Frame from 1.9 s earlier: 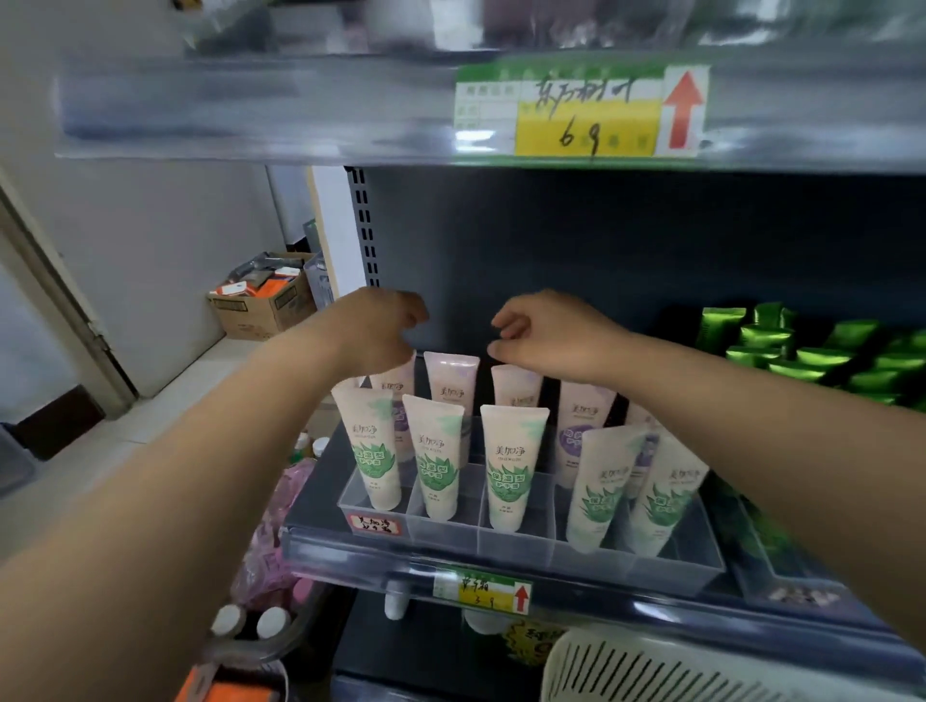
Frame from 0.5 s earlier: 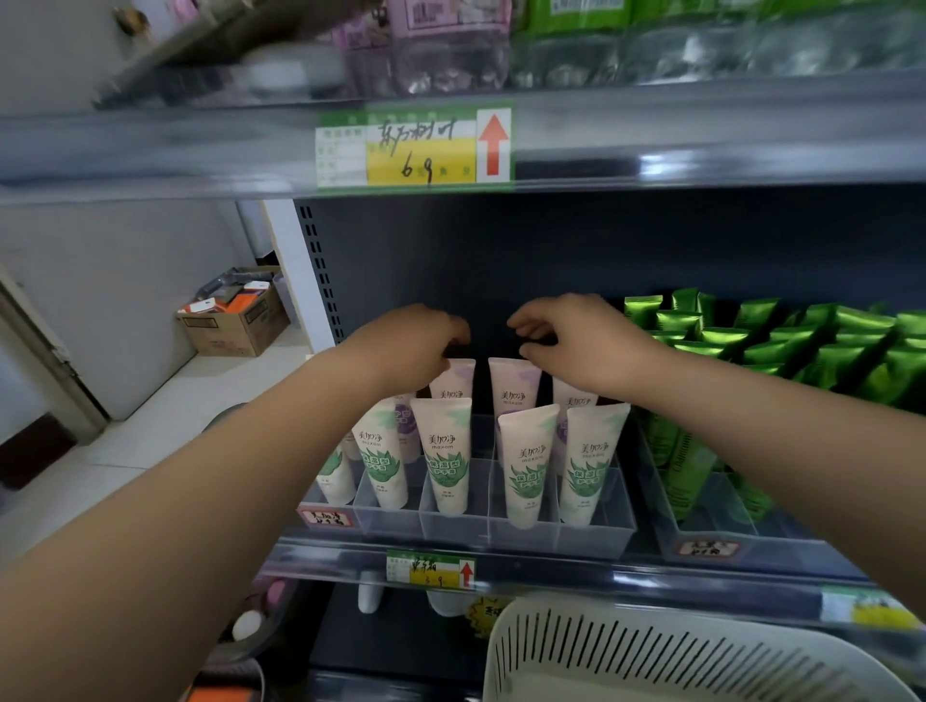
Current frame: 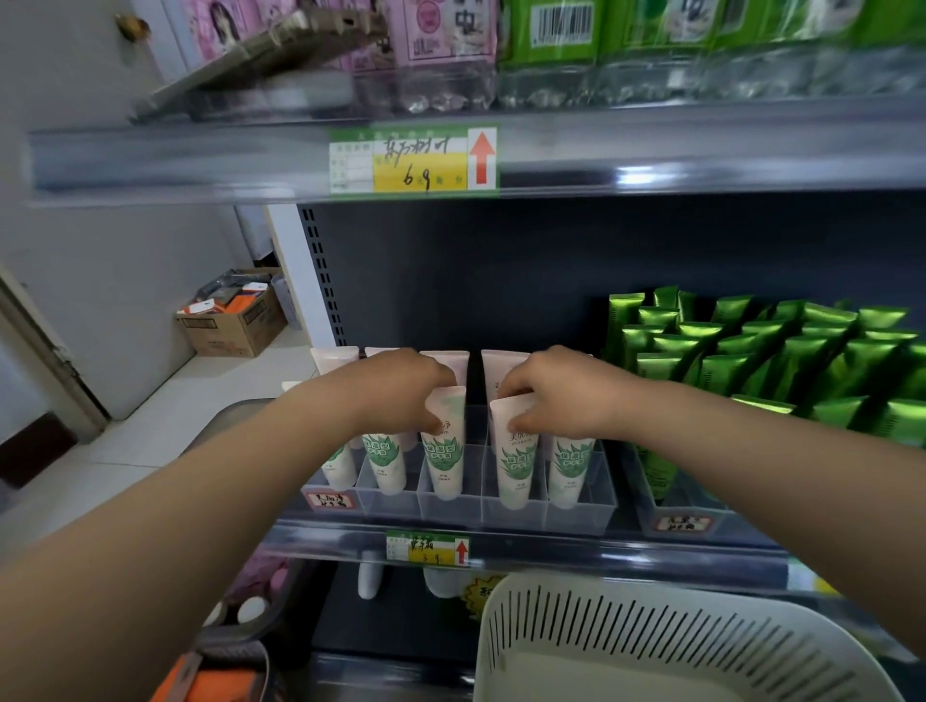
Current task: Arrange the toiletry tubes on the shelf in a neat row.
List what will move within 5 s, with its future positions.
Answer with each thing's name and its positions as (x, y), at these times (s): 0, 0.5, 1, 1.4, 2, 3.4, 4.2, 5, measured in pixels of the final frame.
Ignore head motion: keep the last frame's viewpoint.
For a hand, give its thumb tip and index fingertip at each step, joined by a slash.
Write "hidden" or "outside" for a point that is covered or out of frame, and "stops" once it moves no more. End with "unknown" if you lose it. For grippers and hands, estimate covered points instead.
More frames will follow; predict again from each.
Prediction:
white tube with green leaf print: (444, 443) (443, 440) (445, 441) (466, 463) stops
left hand: (444, 422)/(448, 394) (436, 408)/(446, 388) (432, 411)/(452, 382) (508, 351)/(520, 333) (553, 371)/(555, 364) (596, 326)/(601, 315) (606, 293)/(610, 291) (598, 292)/(608, 302)
right hand: (508, 425)/(496, 409) (498, 411)/(506, 416) (497, 416)/(493, 390) (579, 409)/(566, 365) (582, 414)/(576, 401) (700, 343)/(679, 327) (662, 311)/(643, 298) (645, 305)/(634, 307)

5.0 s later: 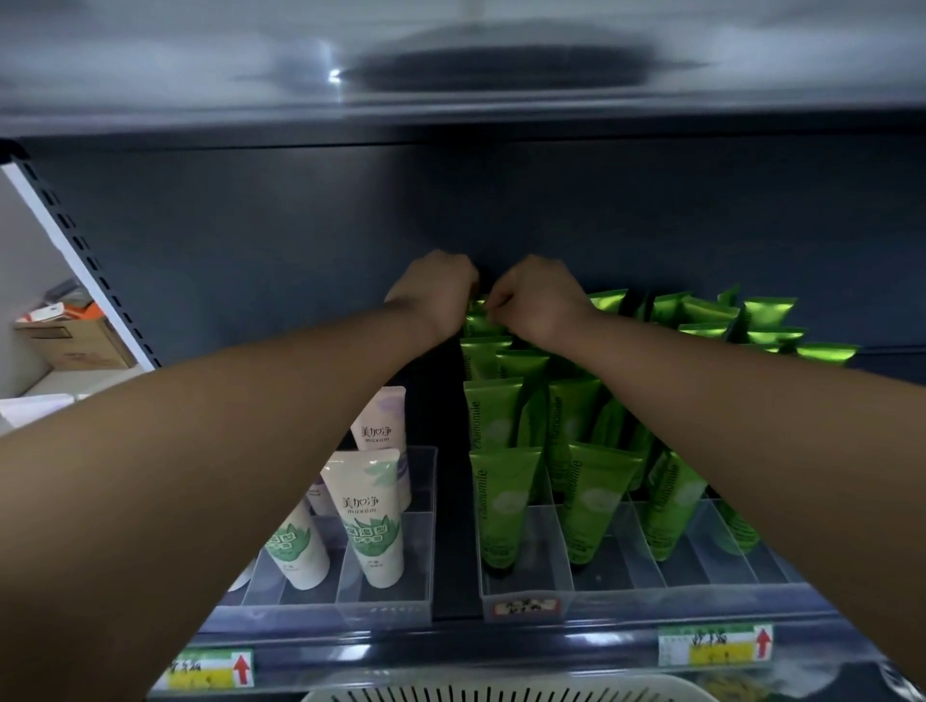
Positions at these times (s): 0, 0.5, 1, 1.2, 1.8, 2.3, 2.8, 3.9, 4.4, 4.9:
shiny green tube: hidden hidden hidden hidden hidden (529, 423) (519, 428) (509, 434) stops
shiny green tube: (524, 366) (524, 366) (505, 366) (488, 367) (488, 366) (498, 372) stops
left hand: (446, 292)/(463, 302) (435, 285)/(451, 277) (472, 344)/(471, 333) (463, 341)/(458, 343) (460, 335)/(452, 335) (475, 359)/(471, 362) (474, 378)/(478, 375) (476, 370)/(477, 378) (494, 449)/(492, 431) (496, 448)/(490, 432)
right hand: (502, 306)/(493, 308) (515, 299)/(507, 296) (513, 361)/(503, 349) (498, 362)/(489, 349) (493, 355)/(484, 336) (538, 390)/(512, 372) (516, 400)/(511, 395) (590, 387)/(580, 385) (602, 458)/(577, 431) (602, 461)/(577, 422)

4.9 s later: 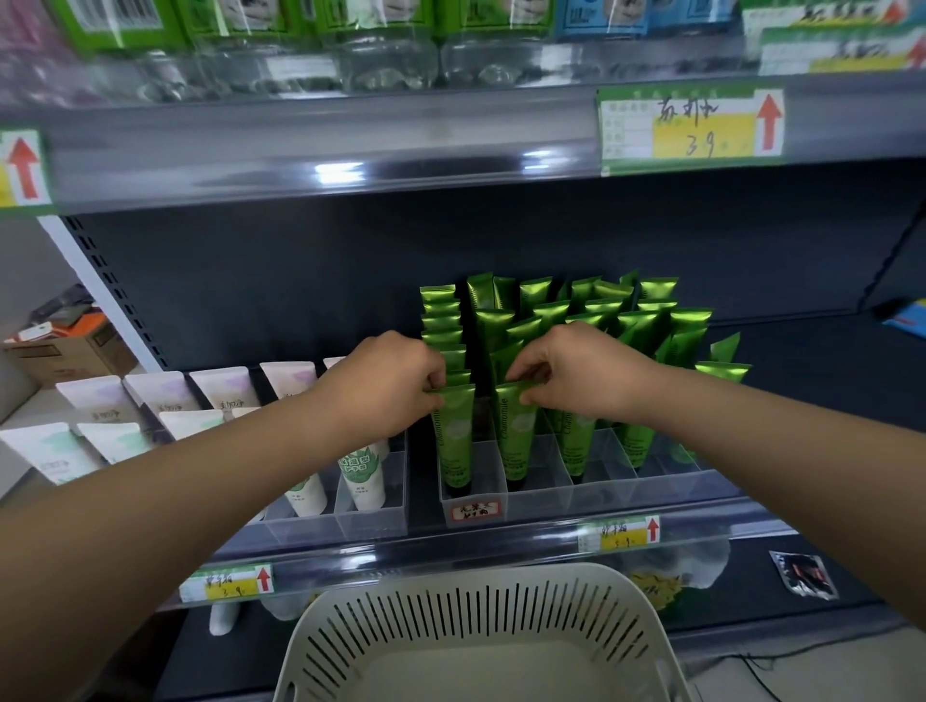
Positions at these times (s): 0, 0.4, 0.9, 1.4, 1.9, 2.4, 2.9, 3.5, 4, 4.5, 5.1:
shiny green tube: hidden hidden (536, 366) (520, 367) (512, 369) stops
shiny green tube: hidden hidden hidden hidden hidden (526, 331) (521, 332) (498, 336) stops
left hand: (444, 391)/(441, 382) (481, 330)/(479, 319) (507, 340)/(515, 332) (504, 331)/(504, 339) (500, 331)/(504, 338) (501, 310)/(504, 305) (486, 308)/(497, 306) (486, 299)/(483, 305) (488, 309)/(479, 312) (470, 272)/(473, 268) (471, 283)/(475, 281)
right hand: (517, 394)/(502, 371) (555, 331)/(532, 325) (540, 342)/(522, 341) (522, 352)/(510, 349) (511, 358)/(501, 352) (549, 318)/(542, 312) (529, 315)/(510, 314) (495, 324)/(485, 322) (496, 305)/(497, 304) (530, 267)/(515, 262) (514, 281)/(501, 281)

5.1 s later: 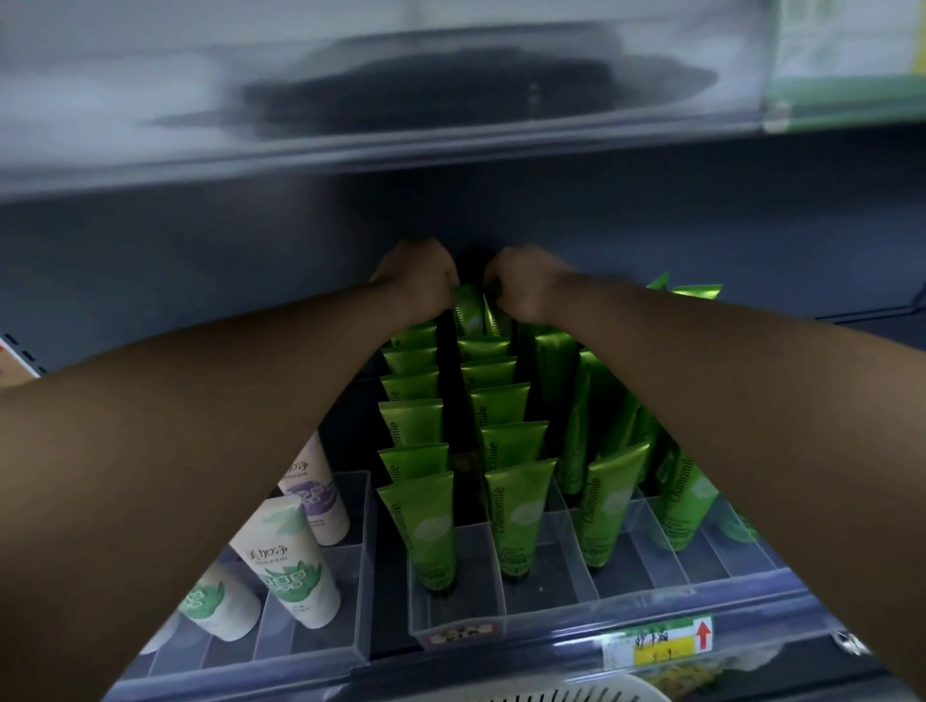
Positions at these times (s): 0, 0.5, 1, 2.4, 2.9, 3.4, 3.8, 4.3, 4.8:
shiny green tube: (492, 316) (479, 323) (474, 326) (477, 327) hidden hidden hidden hidden hidden
left hand: (452, 296)/(458, 291) (461, 290)/(453, 297) (453, 298)/(450, 307) (473, 291)/(474, 293) (529, 299)/(532, 296) (530, 290)/(519, 285) (522, 291)/(511, 294) (535, 280)/(540, 278) (550, 332)/(560, 323)
right hand: (508, 291)/(491, 289) (477, 301)/(463, 302) (467, 313)/(458, 304) (585, 256)/(565, 258) (584, 297)/(562, 300) (546, 307)/(532, 305) (533, 315)/(523, 302) (596, 297)/(586, 295) (595, 352)/(577, 341)

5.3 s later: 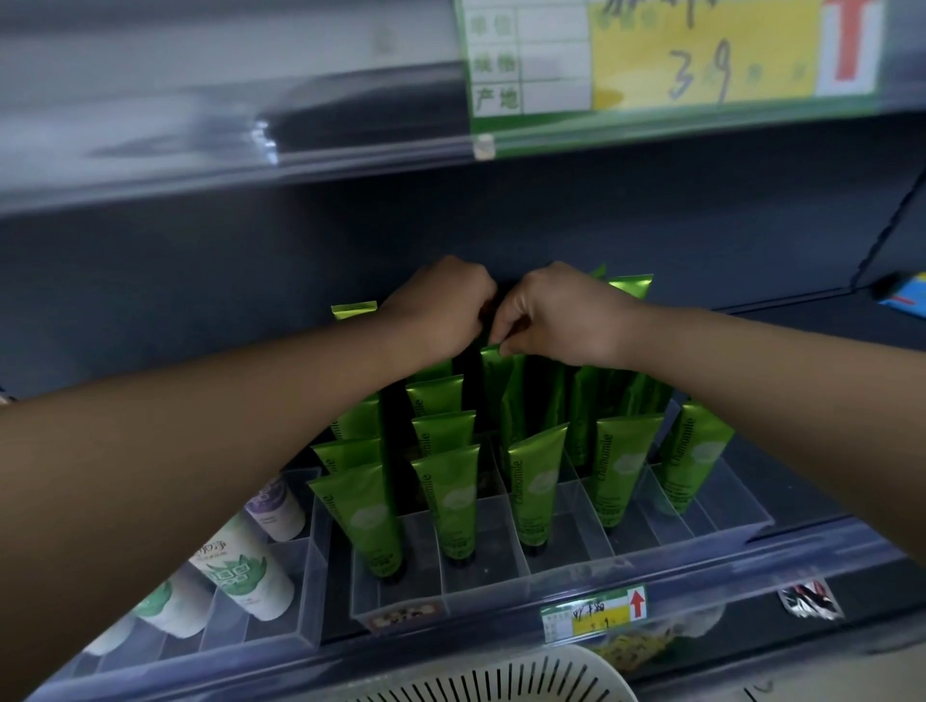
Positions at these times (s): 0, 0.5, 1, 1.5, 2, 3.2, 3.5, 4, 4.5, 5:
shiny green tube: hidden hidden (560, 396) (553, 406) (533, 409) (527, 417) stops
left hand: (476, 318)/(480, 320) (474, 316)/(483, 320) (524, 352)/(510, 352) (509, 382)/(517, 364) (504, 362)/(517, 369) (538, 371)/(543, 372) (553, 449)/(550, 418) (533, 441)/(550, 417) (541, 437)/(551, 410) (595, 349)/(594, 338)
right hand: (499, 349)/(485, 339) (503, 336)/(486, 323) (557, 361)/(521, 361) (550, 388)/(532, 383) (531, 390)/(514, 386) (583, 380)/(576, 382) (613, 440)/(593, 419) (612, 432)/(592, 417) (601, 438)/(583, 407) (667, 357)/(626, 346)

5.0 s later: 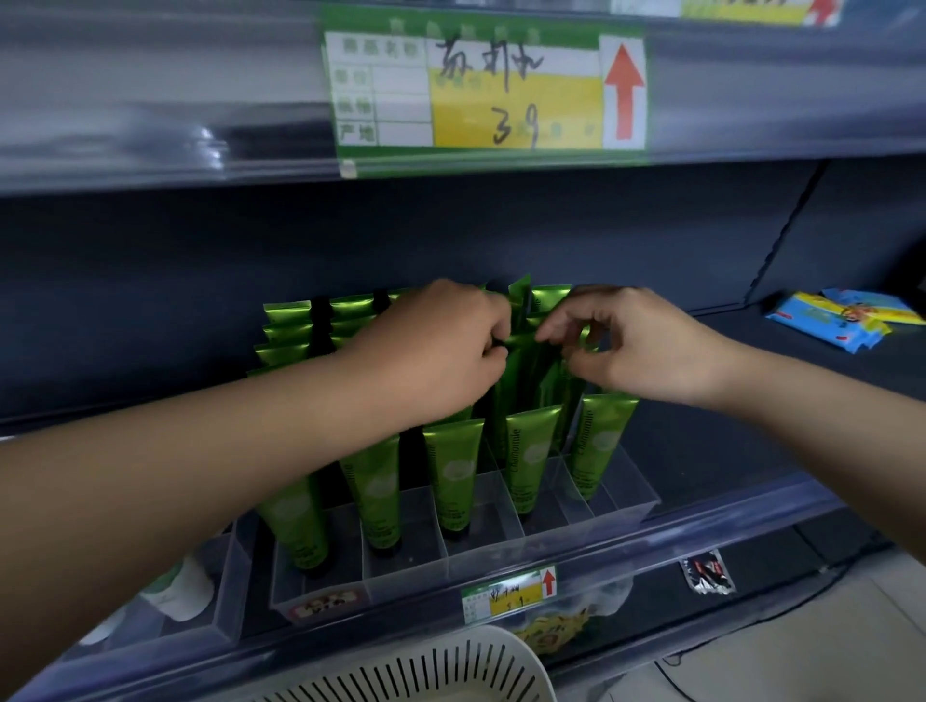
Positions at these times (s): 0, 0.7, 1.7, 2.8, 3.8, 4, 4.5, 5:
shiny green tube: (551, 385) (537, 393) (519, 402) stops
left hand: (504, 347)/(506, 338) (492, 351)/(507, 346) (488, 352)/(501, 349) (469, 318)/(486, 314) (474, 308)/(480, 312) (465, 271)/(478, 264) (464, 299)/(472, 285) (454, 292)/(469, 296)
right hand: (568, 356)/(535, 346) (528, 382)/(512, 376) (505, 391)/(495, 372) (507, 337)/(494, 332) (502, 323)/(490, 312) (522, 282)/(502, 280) (519, 291)/(516, 303) (494, 294)/(476, 300)

